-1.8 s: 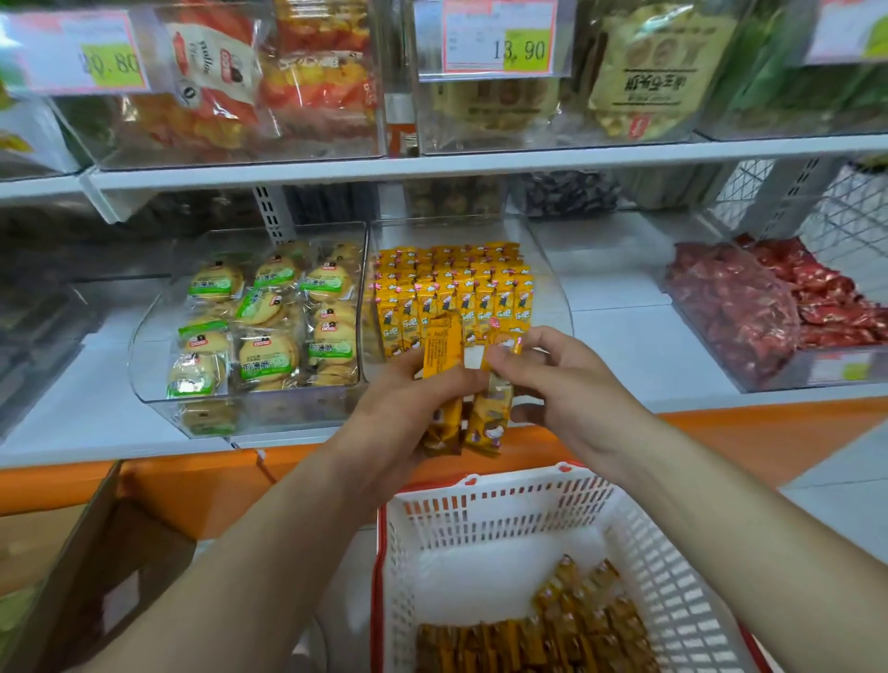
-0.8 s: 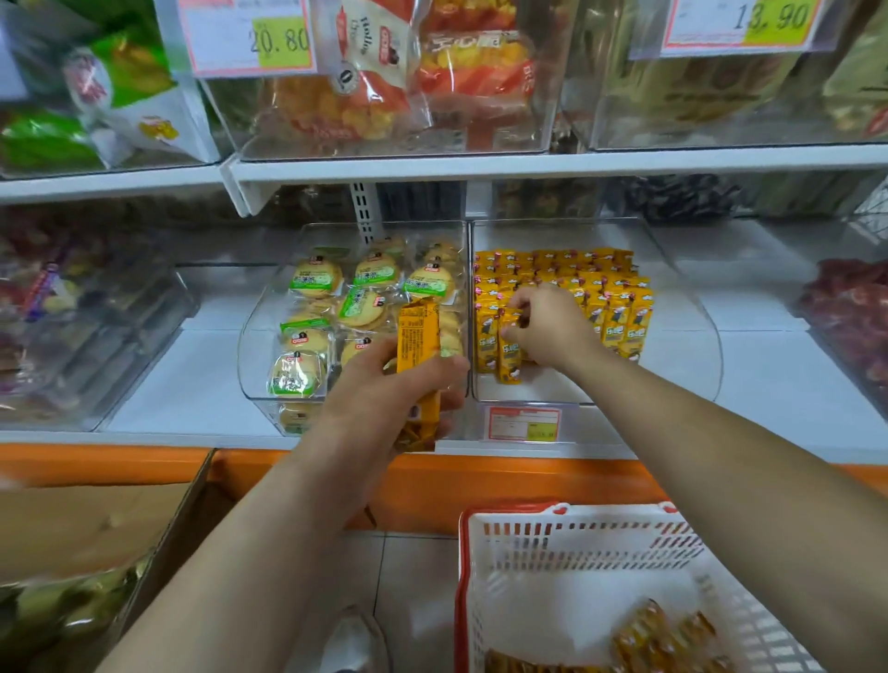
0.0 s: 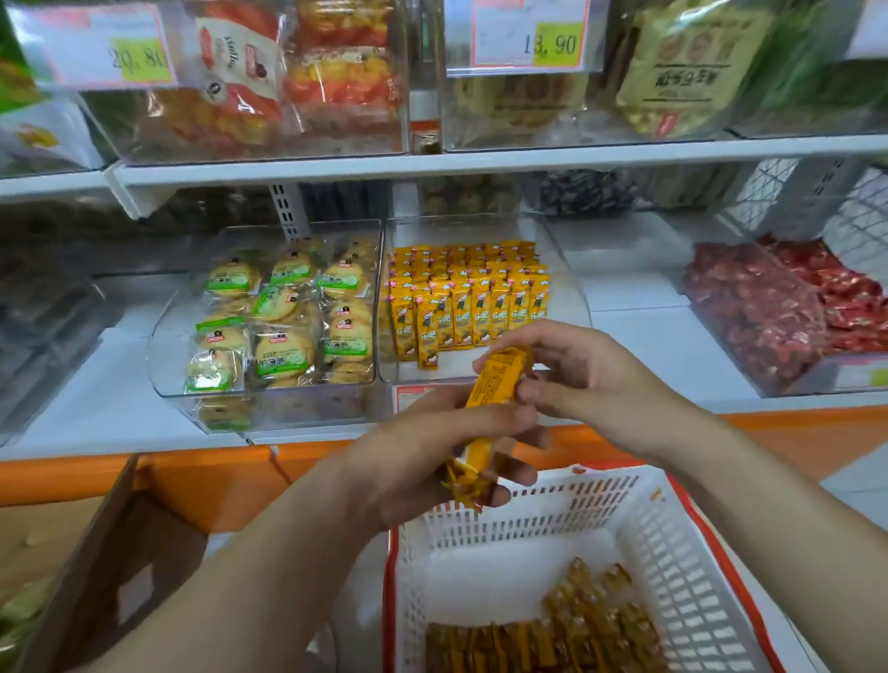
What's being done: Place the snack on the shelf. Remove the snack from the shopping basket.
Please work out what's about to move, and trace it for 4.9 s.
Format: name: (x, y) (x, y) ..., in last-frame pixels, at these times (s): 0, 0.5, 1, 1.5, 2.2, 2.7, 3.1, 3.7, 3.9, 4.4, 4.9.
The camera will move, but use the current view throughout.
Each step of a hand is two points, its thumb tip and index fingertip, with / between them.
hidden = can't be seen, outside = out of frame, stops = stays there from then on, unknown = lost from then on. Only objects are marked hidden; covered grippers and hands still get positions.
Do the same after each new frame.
yellow snack packet: (487, 416) (525, 365) (478, 394) (448, 324) stops
yellow snack packet: hidden (485, 389) (427, 356) (369, 343) (424, 354) (466, 371) (473, 343) (468, 331) stops
left hand: (538, 419)/(549, 412) (532, 359)/(497, 336) (455, 317)/(451, 322) (376, 331)/(370, 321) (433, 349)/(427, 323) (479, 360)/(460, 345) (476, 353)/(450, 325) (398, 376)/(368, 355) (401, 367)/(366, 344) (529, 564)/(520, 538) (536, 617)/(519, 603)
right hand: (515, 388)/(491, 350) (545, 330)/(533, 311) (478, 380)/(470, 333) (448, 325)/(455, 298) (462, 321)/(449, 286) (497, 374)/(491, 366) (480, 324)/(476, 284) (468, 323)/(469, 297) (474, 320)/(482, 288) (592, 536)/(588, 519) (561, 570)/(575, 548)

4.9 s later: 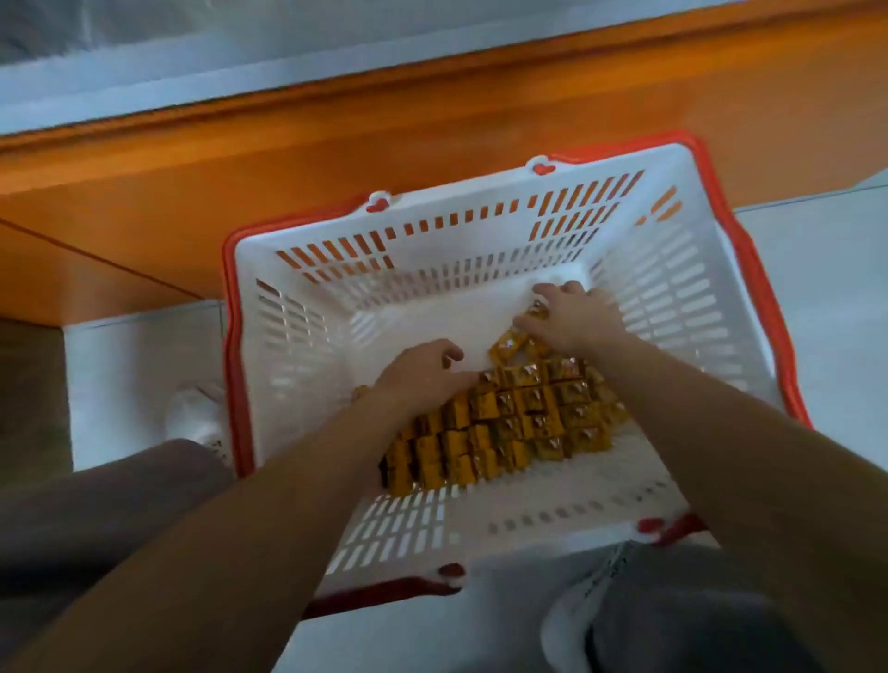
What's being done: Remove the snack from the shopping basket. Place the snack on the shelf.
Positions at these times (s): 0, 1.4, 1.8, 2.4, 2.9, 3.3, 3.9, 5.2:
yellow snack packet: hidden (534, 328) (542, 299) (541, 265) hidden hidden outside hidden
yellow snack packet: hidden hidden (515, 343) (378, 182) hidden hidden hidden hidden
left hand: (478, 371)/(461, 357) (513, 394)/(520, 364) (536, 360)/(508, 344) (511, 127)/(482, 223) unknown
right hand: (514, 318)/(536, 289) (531, 299)/(533, 301) (546, 271)/(548, 272) (536, 165)/(541, 195) unknown

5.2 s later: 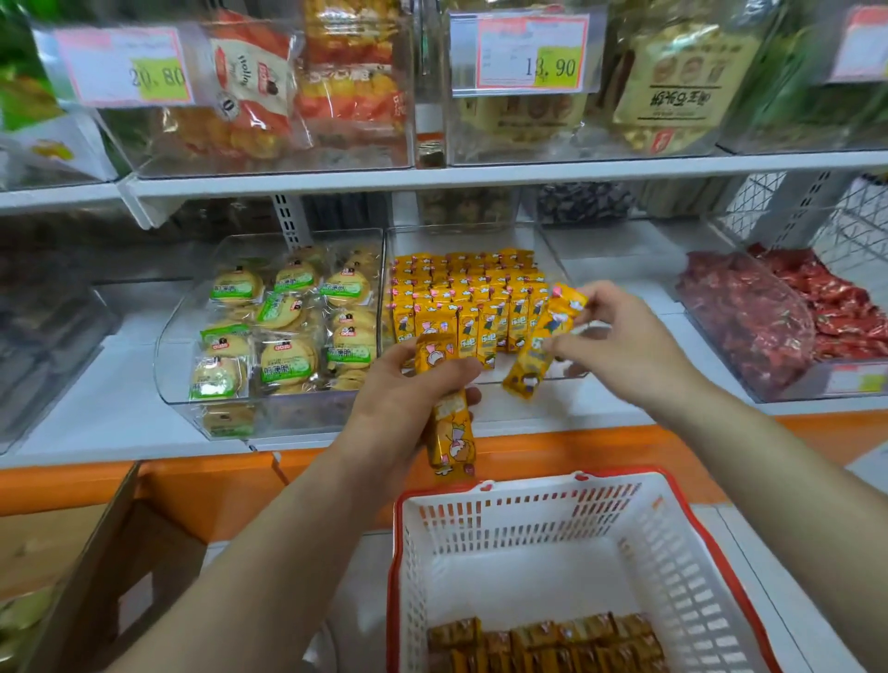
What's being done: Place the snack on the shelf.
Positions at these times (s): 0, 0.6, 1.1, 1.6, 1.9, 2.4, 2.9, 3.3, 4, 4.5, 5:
yellow snack packet: (544, 341) (505, 332) stops
yellow snack packet: (451, 423) (416, 414) (451, 419) (518, 439) (548, 385) (561, 313) (538, 327) (545, 330) stops
yellow snack packet: (437, 354) (404, 339) (433, 349) (489, 379) (457, 370) (453, 387) (451, 382) (482, 390) (563, 393) (528, 317) (520, 333)
left hand: (481, 364)/(453, 344) (443, 354)/(425, 334) (474, 358)/(449, 342) (551, 364)/(502, 367) (520, 362)/(479, 361) (482, 366)/(466, 356) (477, 372)/(466, 358) (497, 382)/(492, 356) (580, 391)/(562, 343) (536, 311)/(525, 276) (527, 325)/(528, 283)
right hand: (541, 343)/(559, 314) (517, 328)/(508, 318) (501, 378)/(506, 363) (507, 454)/(517, 403) (570, 377)/(570, 353) (575, 308)/(586, 291) (549, 311)/(533, 299) (541, 342)/(540, 321) (561, 351)/(563, 344) (551, 365)/(569, 300) (543, 378)/(572, 288)

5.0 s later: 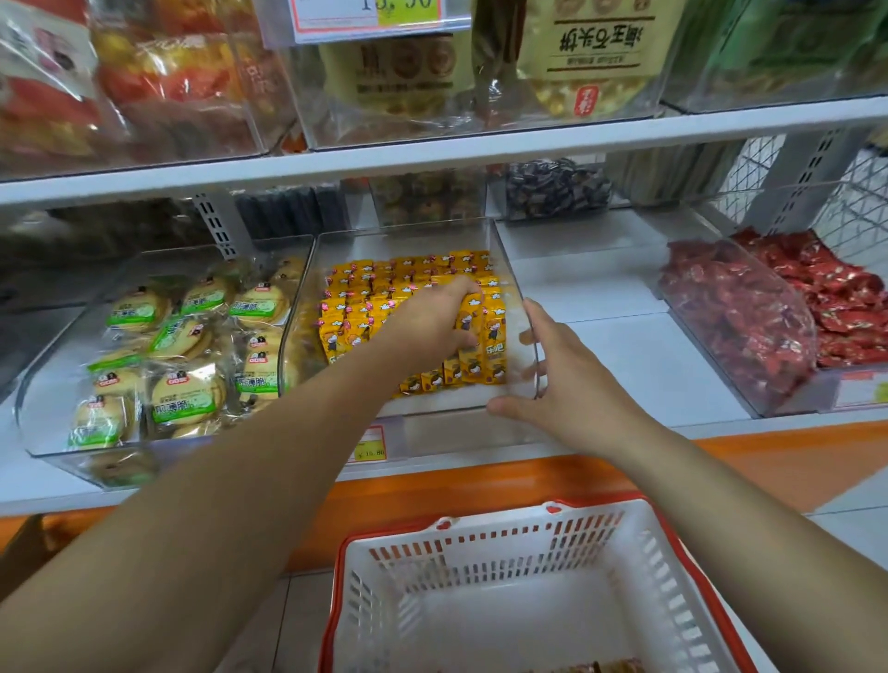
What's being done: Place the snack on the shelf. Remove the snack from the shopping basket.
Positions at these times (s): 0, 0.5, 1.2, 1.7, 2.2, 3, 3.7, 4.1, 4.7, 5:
yellow snack packet: hidden hidden hidden hidden hidden hidden (554, 660) (581, 634) outside (560, 621)
yellow snack packet: hidden hidden hidden hidden hidden (524, 671) (512, 648) (528, 611) outside (427, 572)
yellow snack packet: hidden hidden hidden hidden hidden outside (473, 667) (467, 610) (448, 672) (382, 564)
yellow snack packet: hidden hidden hidden hidden hidden hidden hidden (448, 583) (407, 638) (336, 542)
left hand: (476, 338)/(476, 288) (479, 344)/(466, 291) (492, 505)/(486, 486) outside/(488, 660) outside outside/(456, 661) outside/(460, 633) (493, 633)/(463, 592) outside/(481, 640) (432, 603)/(409, 531)
right hand: (480, 407)/(511, 295) (479, 404)/(519, 292) (543, 468)/(553, 415) (577, 647)/(585, 622) outside (525, 669)/(536, 661) (525, 620)/(549, 637) (538, 588)/(545, 593) outside/(546, 672) (564, 629)/(528, 573)

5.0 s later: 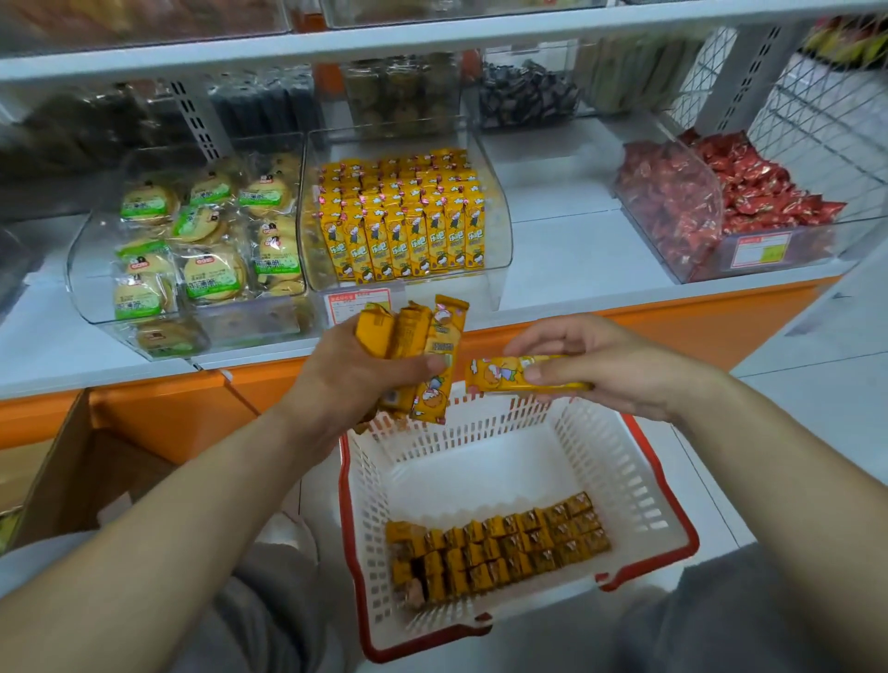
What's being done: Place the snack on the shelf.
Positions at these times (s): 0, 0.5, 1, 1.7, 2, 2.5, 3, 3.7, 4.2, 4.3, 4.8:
yellow snack packet: (527, 373) (419, 256) (334, 257) (321, 249) (314, 245) stops
yellow snack packet: (438, 358) (319, 259) (226, 239) (362, 262) (424, 268) (360, 281) (356, 253) stops
yellow snack packet: (407, 355) (283, 264) (192, 246) (330, 264) (341, 268) (319, 253) (190, 240) (217, 240) (222, 244) (220, 243) (235, 243)
yellow snack packet: (373, 341) (241, 259) (148, 248) (293, 262) (305, 264) (279, 250) (146, 240) (175, 238) (181, 240) (179, 241) (195, 240)
left hand: (446, 363)/(421, 344) (321, 254)/(302, 253) (226, 231)/(202, 227) (364, 259)/(349, 253) (370, 257)/(361, 262) (341, 234)/(336, 240) (216, 217)/(209, 234) (238, 220)/(228, 229) (241, 223)/(231, 232) (239, 224)/(230, 232) (257, 224)/(246, 234)
right hand: (530, 380)/(506, 360) (408, 252)/(422, 207) (336, 255)/(333, 228) (371, 234)/(371, 189) (422, 241)/(439, 224) (351, 283)/(364, 199) (356, 260)/(358, 222) (352, 281)/(345, 223) (348, 275)/(334, 198) stops

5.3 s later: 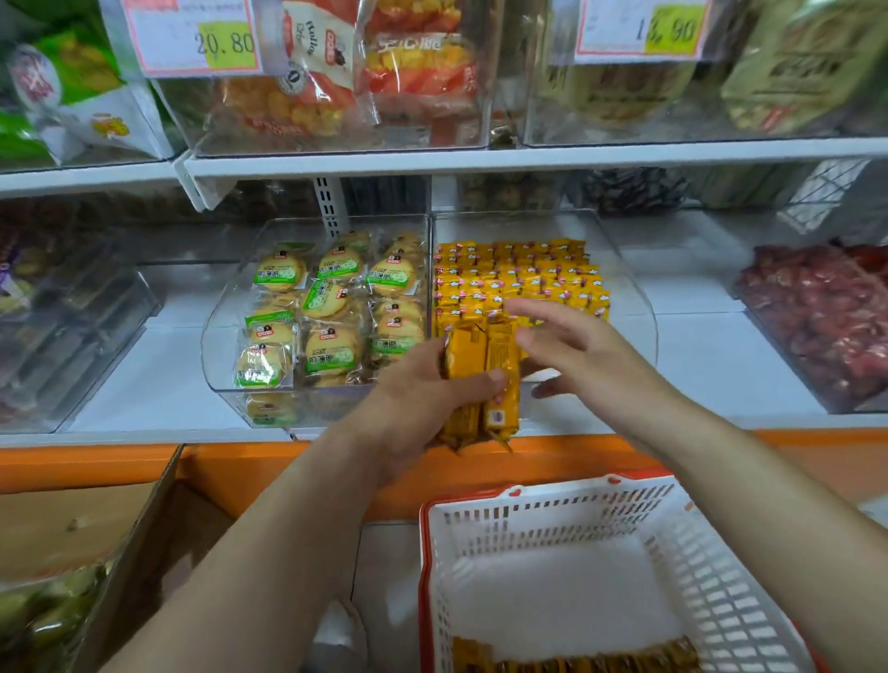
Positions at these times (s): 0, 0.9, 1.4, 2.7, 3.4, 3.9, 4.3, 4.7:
yellow snack packet: (501, 380) (573, 383) (541, 355) (493, 344) (492, 341) (507, 333) stops
yellow snack packet: (465, 377) (485, 367) (452, 358) (405, 359) (425, 359) (537, 378) (541, 382) (533, 326)
left hand: (504, 375)/(505, 358) (544, 367)/(518, 340) (505, 343)/(483, 331) (432, 352)/(422, 345) (453, 365)/(424, 334) (552, 402)/(533, 354) (549, 383)/(534, 353) (465, 355)/(413, 310)
right hand: (515, 333)/(498, 302) (573, 364)/(563, 350) (551, 364)/(550, 337) (486, 366)/(486, 290) (485, 360)/(482, 278) (549, 355)/(546, 356) (547, 343)/(537, 309) (528, 322)/(531, 287)

